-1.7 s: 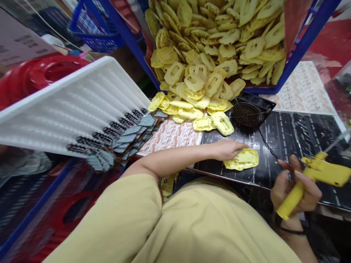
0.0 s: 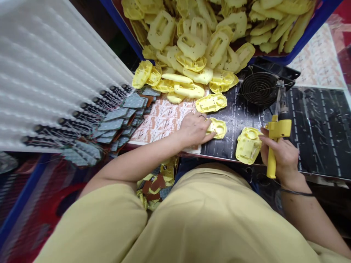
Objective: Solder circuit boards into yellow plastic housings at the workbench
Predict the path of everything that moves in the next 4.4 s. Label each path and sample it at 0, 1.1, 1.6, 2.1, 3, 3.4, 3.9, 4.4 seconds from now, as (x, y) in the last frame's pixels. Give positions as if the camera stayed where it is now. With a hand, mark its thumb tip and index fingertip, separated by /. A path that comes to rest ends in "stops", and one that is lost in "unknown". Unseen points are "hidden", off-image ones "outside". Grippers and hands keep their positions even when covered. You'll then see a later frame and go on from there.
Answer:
yellow soldering gun: (276, 134) (233, 130) (249, 131) (232, 129) (259, 129) (250, 124) (240, 131) hidden
yellow plastic housing: (248, 145) (217, 144) stops
brown circuit board with wires: hidden hidden (72, 159) (135, 135) (221, 138) (195, 159) hidden hidden
left hand: (215, 131)/(208, 125) (182, 126)/(185, 120) (64, 137)/(68, 139) (103, 105)/(111, 119) (195, 123)/(205, 119) (202, 117)/(205, 124) (212, 139)/(213, 141) (210, 137)/(213, 140)
right hand: (260, 144)/(257, 139) (223, 142)/(220, 131) (236, 139)/(233, 125) (220, 143)/(220, 135) (231, 145)/(227, 147) (227, 152)/(229, 140) (222, 152)/(225, 139) unknown

